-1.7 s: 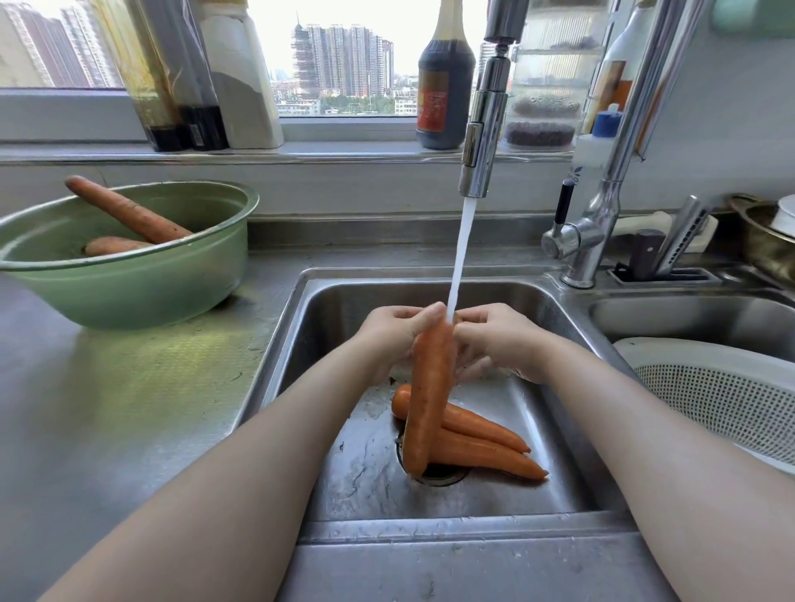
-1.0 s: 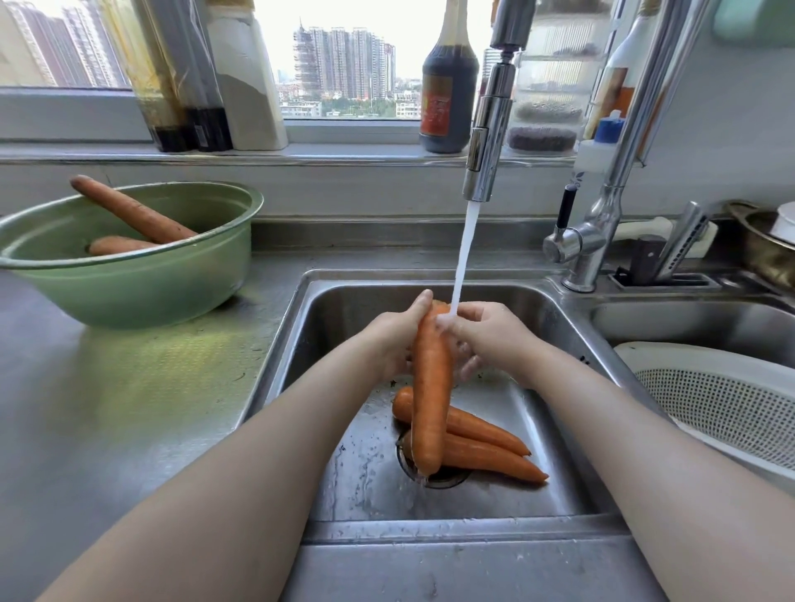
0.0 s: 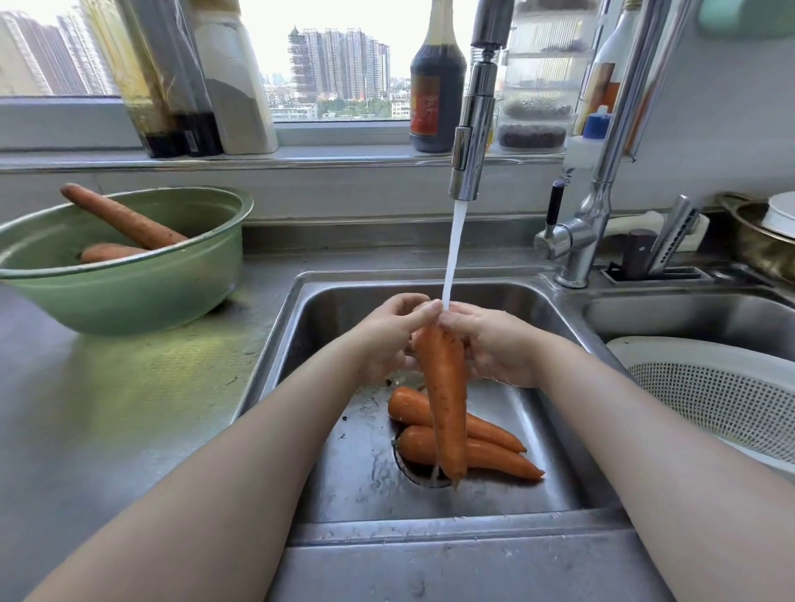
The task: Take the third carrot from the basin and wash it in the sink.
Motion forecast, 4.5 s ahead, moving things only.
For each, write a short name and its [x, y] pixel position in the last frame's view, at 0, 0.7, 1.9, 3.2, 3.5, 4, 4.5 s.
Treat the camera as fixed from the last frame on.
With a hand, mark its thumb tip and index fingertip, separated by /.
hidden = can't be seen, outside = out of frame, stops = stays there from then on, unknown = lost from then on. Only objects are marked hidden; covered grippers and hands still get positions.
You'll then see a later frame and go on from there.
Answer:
large orange carrot: [445, 391] [457, 382] [446, 384] [423, 372] stops
left hand: [443, 306]/[438, 305] [451, 303]/[444, 307] [434, 312]/[448, 331] [439, 321]/[434, 298] [440, 307]/[438, 299] stops
right hand: [434, 310]/[418, 314] [438, 296]/[429, 308] [434, 307]/[436, 303] [436, 321]/[428, 300] [426, 309]/[429, 301] [434, 315]/[423, 312] [438, 312]/[427, 306]

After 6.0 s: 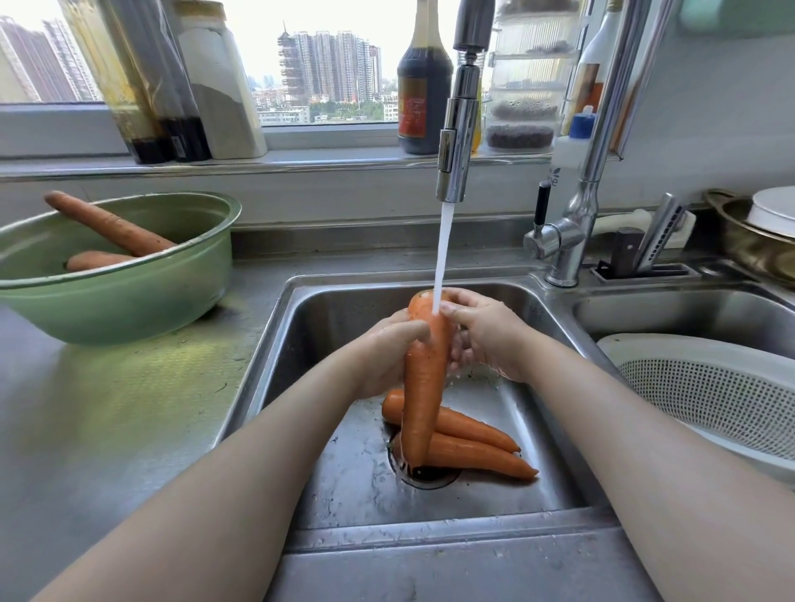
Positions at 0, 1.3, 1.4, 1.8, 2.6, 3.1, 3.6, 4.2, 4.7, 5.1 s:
large orange carrot: [424, 375] [420, 377] [423, 377] [436, 378] [428, 372] [429, 387] [416, 390] [417, 392] [423, 377] [421, 369]
left hand: [429, 344]/[446, 320] [427, 354]/[421, 301] [431, 354]/[420, 301] [442, 354]/[427, 302] [426, 351]/[427, 303] [435, 364]/[433, 311] [418, 372]/[421, 310] [420, 378]/[430, 317] [423, 344]/[418, 311] [422, 336]/[424, 302]
right hand: [438, 305]/[426, 299] [432, 330]/[419, 310] [425, 328]/[416, 315] [426, 328]/[416, 314] [435, 321]/[415, 308] [430, 330]/[424, 327] [428, 322]/[423, 333] [427, 319]/[424, 331] [428, 336]/[418, 318] [427, 330]/[420, 306]

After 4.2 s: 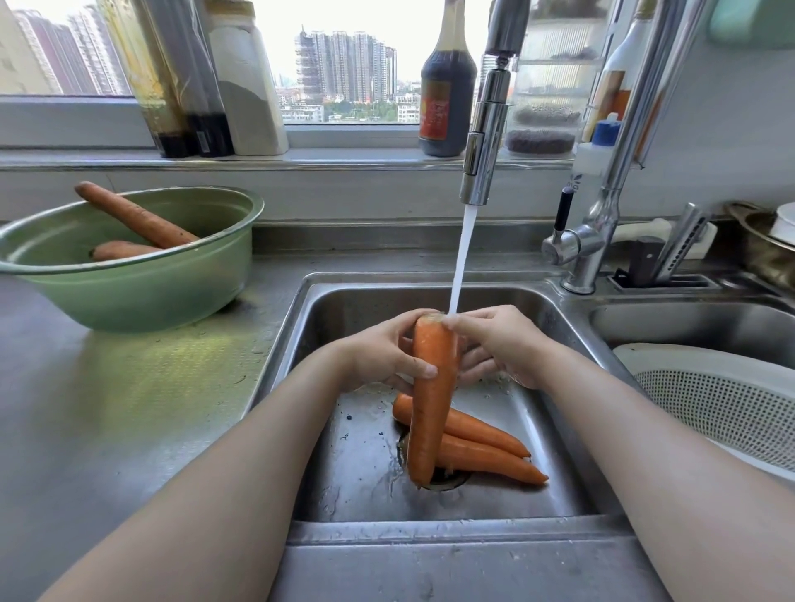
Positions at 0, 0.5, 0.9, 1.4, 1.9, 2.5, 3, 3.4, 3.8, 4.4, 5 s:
large orange carrot: [431, 392] [437, 378] [435, 370] [445, 360] [450, 353] [471, 351] [480, 369] [480, 379] [471, 366] [466, 361] [480, 361]
left hand: [434, 378]/[446, 318] [439, 345]/[434, 312] [438, 337]/[440, 303] [441, 334]/[435, 293] [437, 325]/[431, 288] [402, 305]/[418, 297] [454, 331]/[437, 290] [435, 322]/[456, 304] [443, 325]/[443, 299] [425, 343]/[437, 299] [440, 324]/[454, 302]
right hand: [443, 321]/[440, 332] [444, 337]/[434, 319] [443, 331]/[437, 307] [449, 335]/[433, 295] [459, 338]/[432, 314] [446, 348]/[436, 346] [450, 382]/[461, 340] [449, 401]/[456, 351] [426, 376]/[439, 330] [421, 374]/[431, 316] [445, 385]/[445, 332]

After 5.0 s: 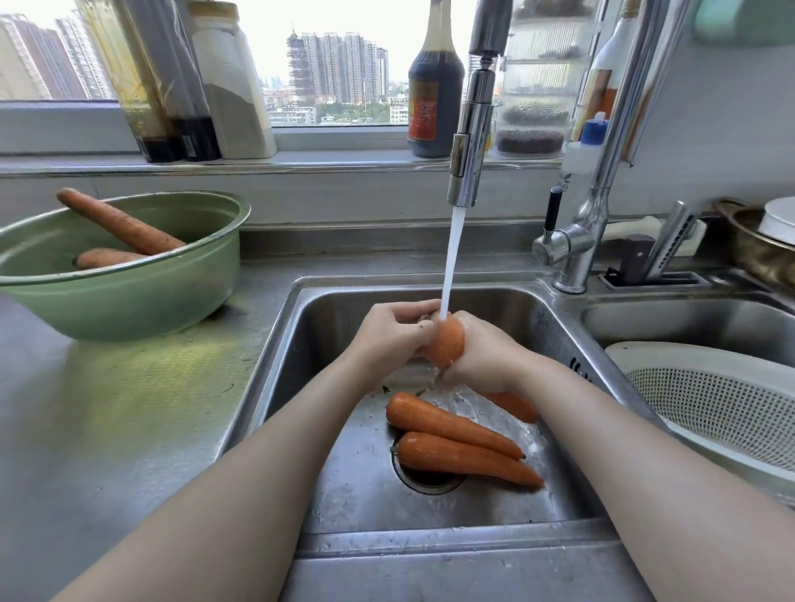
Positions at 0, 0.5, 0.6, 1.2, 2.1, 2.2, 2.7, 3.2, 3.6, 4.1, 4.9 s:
large orange carrot: [472, 364] [479, 363] [479, 363] [475, 360] [471, 363] [467, 354] [471, 346] [469, 344] [470, 344] [459, 353] [454, 357]
left hand: [432, 327]/[445, 304] [435, 333]/[449, 304] [437, 332]/[449, 304] [435, 321]/[451, 298] [439, 332]/[453, 317] [431, 328]/[446, 311] [441, 330]/[445, 308] [444, 331]/[446, 306] [441, 327]/[448, 310] [436, 336]/[450, 305] [435, 334]/[443, 317]
right hand: [437, 388]/[438, 335] [445, 387]/[443, 336] [443, 386]/[441, 334] [437, 379]/[440, 327] [437, 380]/[427, 331] [435, 378]/[435, 332] [444, 369]/[439, 333] [442, 365]/[451, 316] [443, 372]/[452, 327] [444, 368]/[434, 317] [445, 362]/[441, 310]

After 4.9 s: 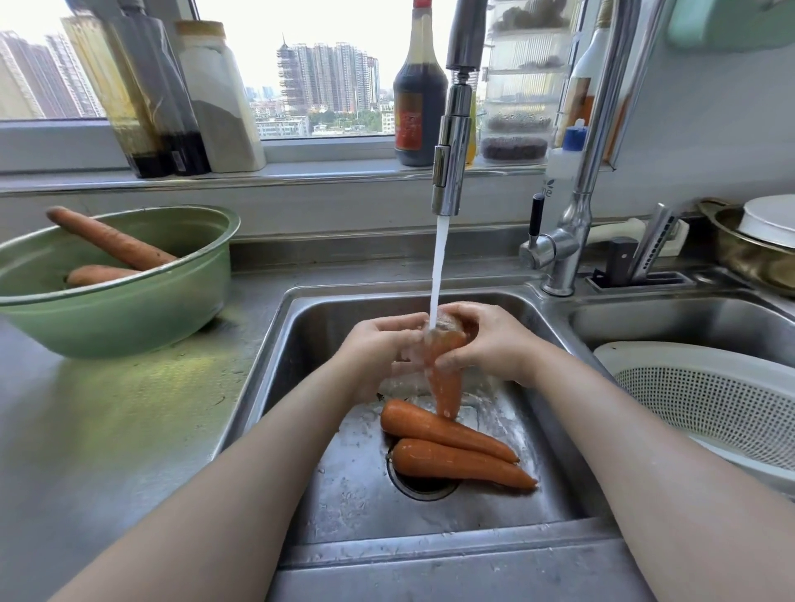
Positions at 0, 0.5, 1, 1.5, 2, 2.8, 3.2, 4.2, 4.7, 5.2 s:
large orange carrot: [445, 362] [437, 354] [433, 373] [450, 365] [402, 352] [412, 350] [398, 367] [423, 389] [402, 382] [391, 383]
left hand: [426, 341]/[433, 323] [415, 308]/[416, 308] [421, 326]/[426, 300] [419, 309]/[401, 308] [374, 292]/[358, 308] [401, 322]/[390, 317] [434, 369]/[425, 338] [447, 365]/[441, 359] [427, 355]/[419, 350] [426, 365]/[418, 353]
right hand: [436, 368]/[431, 317] [442, 341]/[425, 300] [439, 313]/[422, 310] [426, 334]/[418, 335] [436, 372]/[403, 362] [435, 332]/[428, 340] [416, 324]/[413, 329] [428, 342]/[419, 358] [429, 343]/[420, 339] [427, 347]/[431, 326]

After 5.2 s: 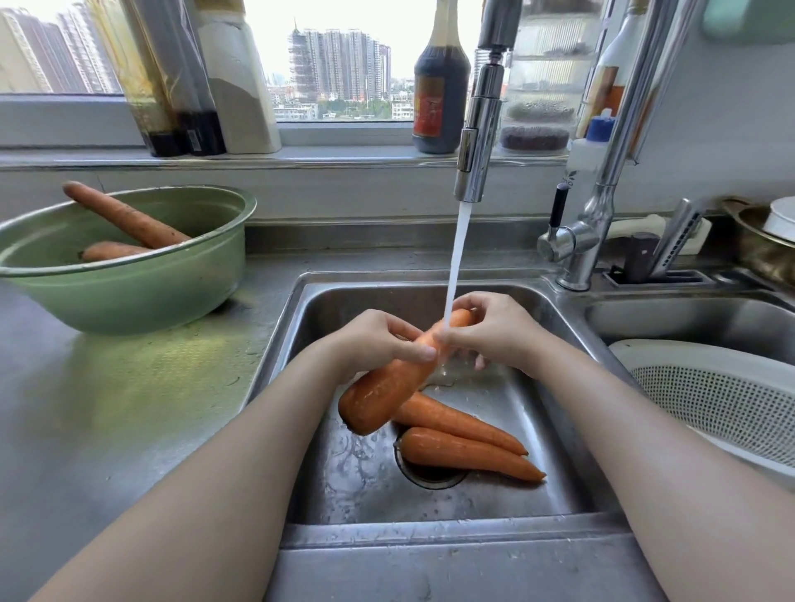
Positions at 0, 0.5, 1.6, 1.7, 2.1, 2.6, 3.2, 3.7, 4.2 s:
large orange carrot: [404, 371] [421, 363] [443, 362] [444, 359] [429, 333] [435, 329] [448, 344] [432, 358] [455, 366]
left hand: [439, 354]/[431, 342] [437, 333]/[443, 325] [449, 324]/[453, 320] [445, 313]/[444, 314] [406, 292]/[426, 295] [411, 287]/[407, 293] [437, 298]/[419, 276] [416, 281]/[425, 278] [419, 294]/[424, 295]
right hand: [440, 336]/[445, 316] [435, 325]/[427, 353] [439, 313]/[425, 327] [439, 307]/[428, 328] [440, 317]/[418, 350] [439, 325]/[431, 343] [429, 340]/[433, 348] [427, 341]/[416, 350] [446, 333]/[428, 366]

